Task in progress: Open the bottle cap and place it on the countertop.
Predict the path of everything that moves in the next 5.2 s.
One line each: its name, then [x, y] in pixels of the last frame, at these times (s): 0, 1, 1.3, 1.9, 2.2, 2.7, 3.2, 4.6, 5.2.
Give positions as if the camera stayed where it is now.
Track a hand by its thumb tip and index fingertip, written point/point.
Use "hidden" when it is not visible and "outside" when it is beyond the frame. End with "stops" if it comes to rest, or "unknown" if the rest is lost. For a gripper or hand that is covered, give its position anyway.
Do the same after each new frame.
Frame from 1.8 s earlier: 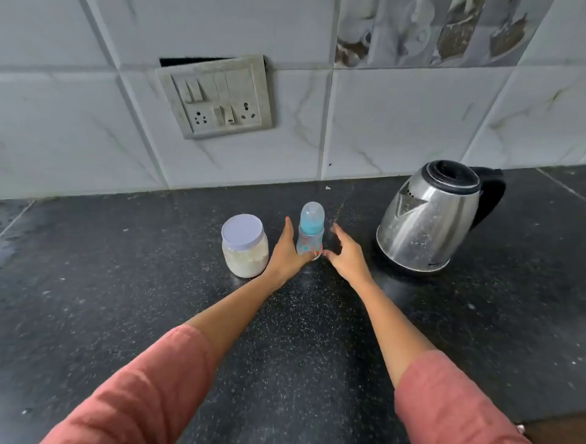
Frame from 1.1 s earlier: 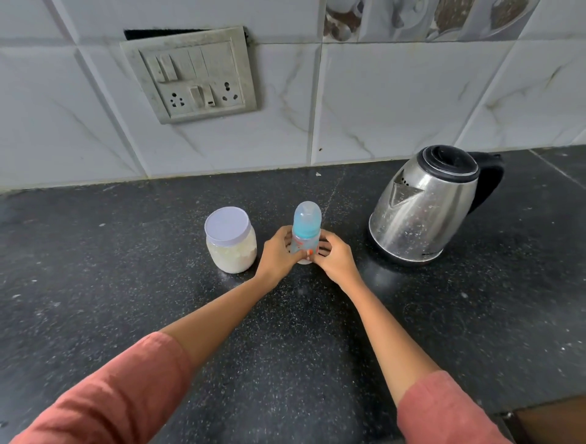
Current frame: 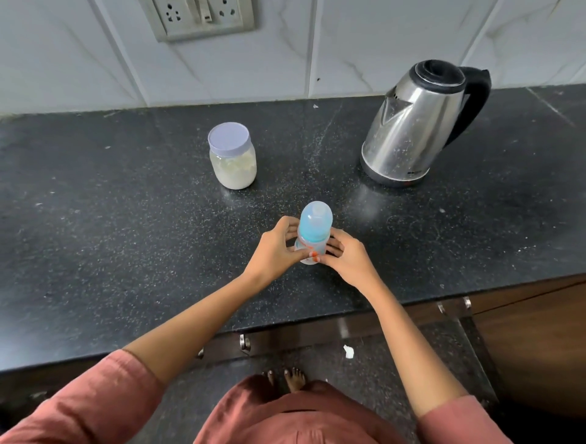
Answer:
blue bottle cap with clear dome: [315, 222] [308, 223] [309, 225] [315, 222] [315, 222] [314, 222] [315, 222] [322, 210] [366, 216]
left hand: [315, 252]/[301, 222] [323, 252]/[315, 230] [320, 254]/[315, 232] [321, 253]/[316, 224] stops
right hand: [312, 258]/[317, 230] [305, 237]/[308, 205] [311, 242]/[302, 216] [299, 246]/[321, 202] [305, 243]/[320, 204] [302, 239]/[320, 204] [302, 240]/[320, 206] [314, 230]/[321, 191] [356, 228]/[371, 200]

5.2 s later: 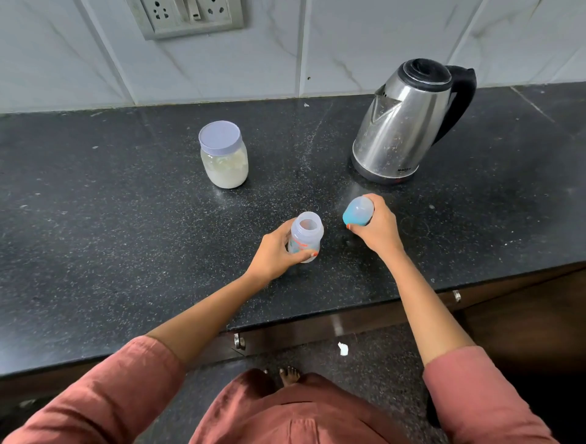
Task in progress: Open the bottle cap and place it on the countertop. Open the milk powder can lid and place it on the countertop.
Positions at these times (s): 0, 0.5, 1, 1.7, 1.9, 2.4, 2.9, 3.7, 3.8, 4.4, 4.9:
blue bottle cap with clear dome: [358, 212] [355, 216] [336, 212] stops
clear milk powder jar: [225, 167] [225, 167] [225, 167] [224, 163] [223, 164] [215, 191] [213, 240] [209, 249] stops
lavender jar lid: [220, 136] [220, 136] [220, 136] [218, 135] [217, 136] [207, 159] [204, 211] [198, 220] [195, 221] [192, 225] [194, 226]
left hand: [312, 254]/[304, 221] [314, 254]/[307, 219] [269, 230]/[257, 199] [233, 177]/[208, 142] [231, 178]/[208, 144] [226, 206]/[199, 161] [227, 256]/[199, 206] [230, 262]/[200, 213] [232, 258]/[203, 210] [228, 256]/[206, 219] [229, 257]/[205, 218]
right hand: [348, 225]/[363, 197] [346, 230]/[365, 196] [299, 173]/[301, 167] [229, 176]/[230, 138] [226, 176]/[229, 139] [220, 204]/[223, 155] [218, 256]/[221, 197] [208, 247]/[213, 189] [194, 245]/[198, 195] [202, 245]/[180, 214] [225, 247]/[177, 229]

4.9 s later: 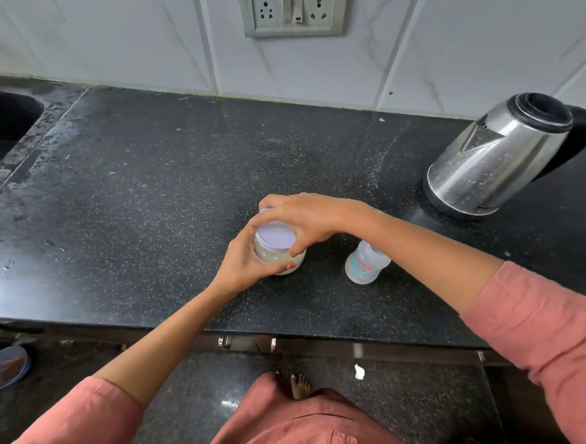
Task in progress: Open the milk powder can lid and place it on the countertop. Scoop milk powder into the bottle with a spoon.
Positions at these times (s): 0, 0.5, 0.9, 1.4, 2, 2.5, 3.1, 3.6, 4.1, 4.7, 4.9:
clear milk powder jar: [279, 255] [279, 255] [280, 255] [282, 241] [280, 234] [280, 235] [279, 244] stops
lavender jar lid: [277, 231] [276, 225] [277, 231] [297, 182] [293, 197] stops
right hand: [292, 254]/[250, 225] [251, 246]/[269, 202] [291, 251]/[249, 226] [296, 203]/[279, 160] [294, 216]/[283, 183] [290, 197]/[286, 182] [288, 231]/[289, 228] [291, 208]/[286, 215] [297, 218]/[292, 224] [293, 219]/[286, 226] [283, 224]/[280, 229]

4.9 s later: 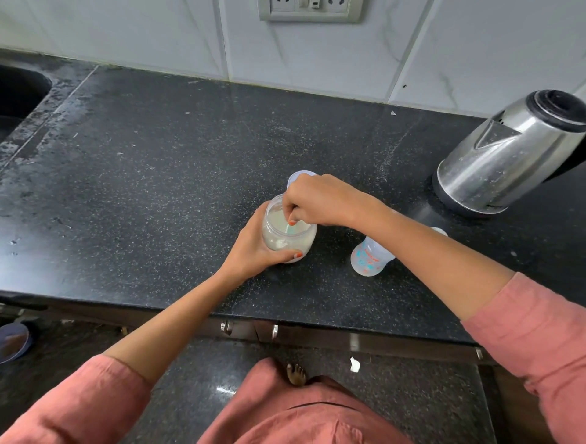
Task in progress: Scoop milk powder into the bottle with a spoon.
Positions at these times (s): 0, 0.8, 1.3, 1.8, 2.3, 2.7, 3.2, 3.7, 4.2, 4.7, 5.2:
small mint-green scoop: [287, 230] [290, 232] [292, 234] [290, 228] [297, 225] [296, 222] [297, 234] [291, 230] [301, 212] [307, 206] [312, 203]
left hand: [302, 252]/[290, 199] [303, 252]/[290, 199] [303, 252]/[288, 201] [303, 252]/[288, 202] [301, 253]/[286, 200] [304, 253]/[288, 201] [304, 252]/[288, 201] [302, 253]/[289, 203] [305, 256]/[291, 201] [296, 241]/[280, 214] [375, 275]/[362, 233]
right hand: [293, 212]/[289, 216] [298, 224]/[297, 226] [290, 223]/[289, 223] [292, 213]/[294, 213] [307, 211]/[308, 209] [309, 209]/[310, 208] [295, 223]/[295, 222] [293, 216]/[296, 217] [321, 200]/[318, 196] [328, 194]/[325, 193] [334, 194]/[332, 192]

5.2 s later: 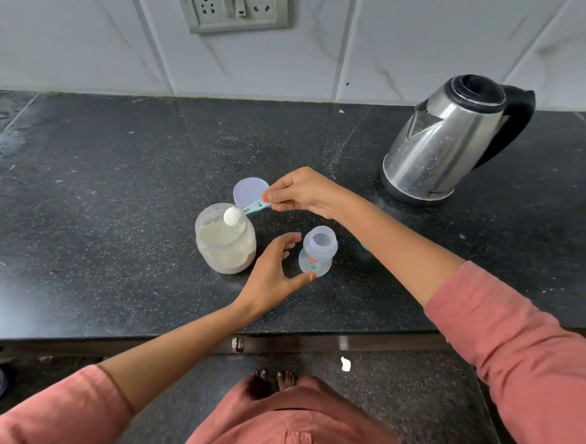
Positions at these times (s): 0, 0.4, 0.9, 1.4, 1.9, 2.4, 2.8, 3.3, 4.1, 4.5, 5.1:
clear printed baby bottle: [318, 252] [318, 249] [297, 263] [237, 286] [166, 253] [176, 231] [181, 227] [186, 226] [189, 228] stops
small mint-green scoop: [245, 211] [240, 214] [242, 215] [240, 218] [234, 203] [219, 185] [209, 190] [204, 193] [204, 194] [205, 197] [206, 190]
left hand: [316, 276]/[302, 234] [335, 266]/[323, 229] [314, 281]/[304, 246] [258, 316]/[236, 264] [192, 270]/[158, 237] [195, 243]/[171, 210] [198, 239]/[175, 208] [203, 235]/[180, 208] [205, 237]/[184, 209] stops
right hand: [265, 199]/[264, 198] [262, 201]/[261, 201] [263, 203]/[262, 202] [260, 209]/[258, 207] [256, 196]/[254, 194] [245, 180]/[243, 177] [235, 185]/[231, 182] [225, 188]/[223, 185] [226, 200]/[235, 207] [227, 203]/[236, 209] [229, 204]/[236, 211]

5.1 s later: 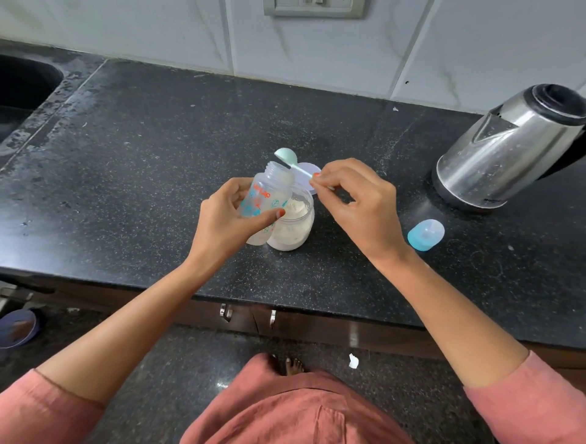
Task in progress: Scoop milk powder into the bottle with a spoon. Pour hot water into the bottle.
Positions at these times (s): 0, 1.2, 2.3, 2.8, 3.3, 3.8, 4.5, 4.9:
clear printed baby bottle: [266, 200] [251, 216] [338, 207] [421, 186] [438, 166] [439, 159] [424, 154] [403, 156]
small mint-green scoop: [295, 164] [286, 203] hidden [287, 208] stops
steel electric kettle: [509, 147] [509, 147] [509, 147] [509, 147] [509, 147] [510, 150] [519, 147] [511, 136]
left hand: [284, 211]/[265, 181] [269, 229]/[250, 196] [356, 233]/[340, 189] [433, 202]/[416, 169] [450, 179]/[433, 151] [450, 171]/[433, 144] [437, 168]/[421, 140] [415, 167]/[400, 138]
right hand: [317, 179]/[321, 187] [302, 197]/[296, 199] [370, 185]/[363, 181] [498, 159]/[494, 152] outside outside/[582, 119] outside outside

